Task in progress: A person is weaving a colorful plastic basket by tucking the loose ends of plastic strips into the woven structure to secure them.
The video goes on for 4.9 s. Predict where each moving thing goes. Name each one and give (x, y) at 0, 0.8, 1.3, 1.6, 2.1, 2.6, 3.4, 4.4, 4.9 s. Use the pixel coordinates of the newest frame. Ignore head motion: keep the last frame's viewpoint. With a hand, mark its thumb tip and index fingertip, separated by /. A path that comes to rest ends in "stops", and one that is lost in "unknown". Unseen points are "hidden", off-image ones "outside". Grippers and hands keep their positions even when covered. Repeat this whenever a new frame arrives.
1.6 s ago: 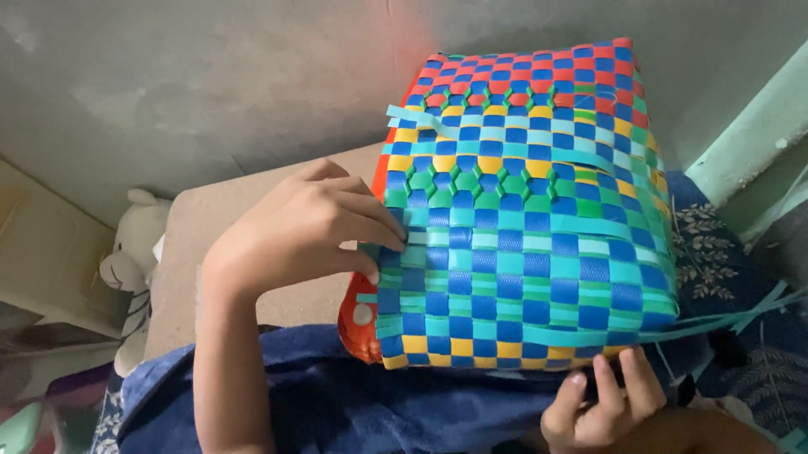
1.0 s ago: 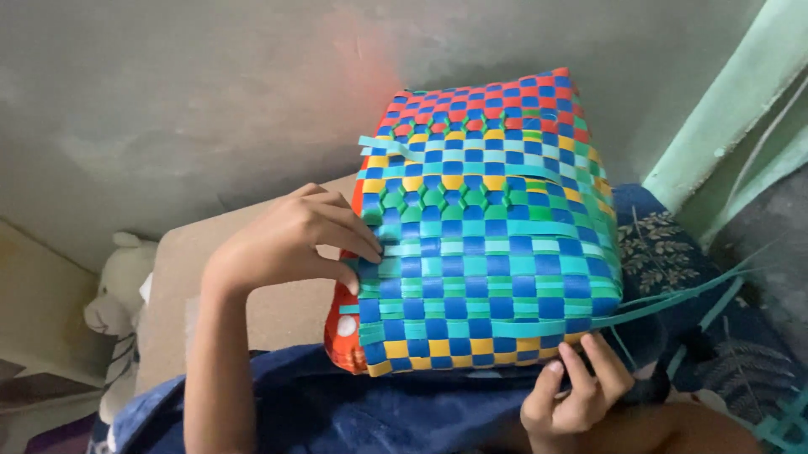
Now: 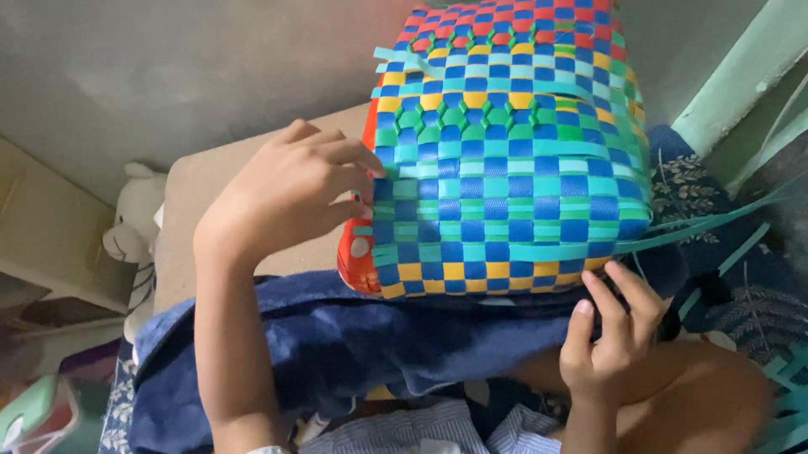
left hand: (362, 204)/(357, 198) (355, 190)/(367, 159) (365, 199)/(352, 193) (360, 185)/(356, 190) (361, 195)/(357, 182) (354, 190)/(355, 186) (348, 199)/(349, 190) (361, 253)/(378, 207) (366, 269)/(383, 204)
right hand: (580, 300)/(586, 276) (582, 295)/(610, 290) (600, 263)/(607, 281) (609, 275)/(600, 308) (605, 288)/(600, 292) (570, 290)/(559, 313) (555, 307)/(547, 317) outside (734, 420)/(759, 419)

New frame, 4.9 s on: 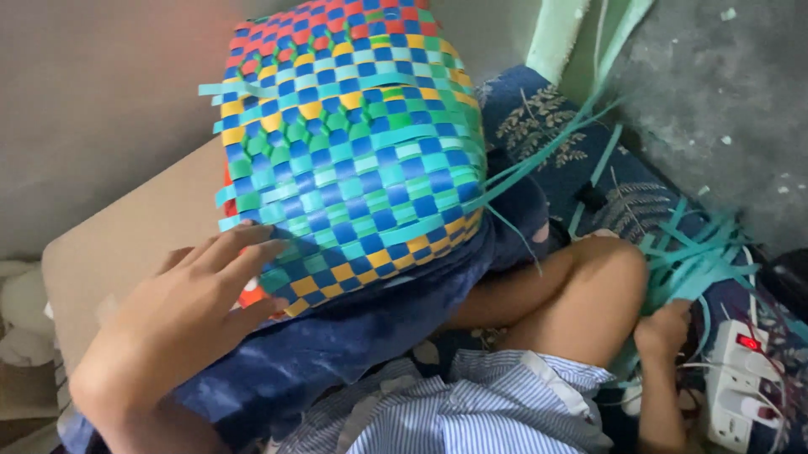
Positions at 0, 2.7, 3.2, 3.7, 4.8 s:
teal plastic strip: hidden hidden (526, 267) (470, 226) (443, 336)
left hand: (278, 308)/(276, 244) (265, 291)/(265, 243) (324, 325)/(331, 285) (354, 282)/(346, 224) (376, 324)/(398, 306)

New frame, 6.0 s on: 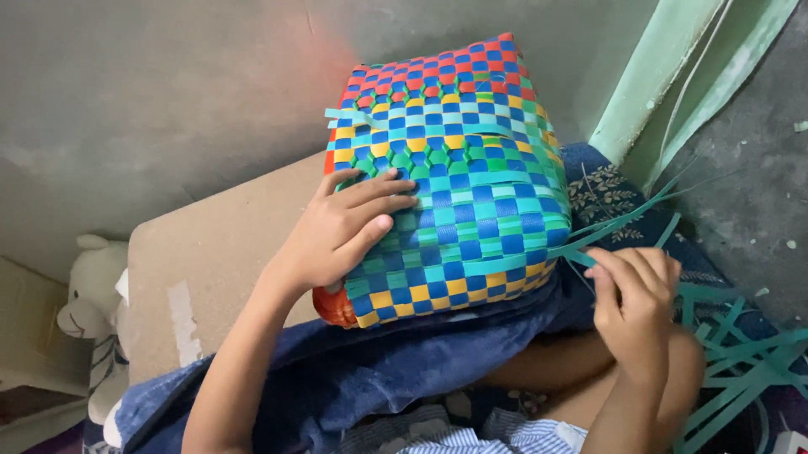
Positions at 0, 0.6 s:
left hand: (389, 217)/(411, 204) (378, 205)/(406, 205)
right hand: (594, 269)/(589, 252) (582, 250)/(581, 251)

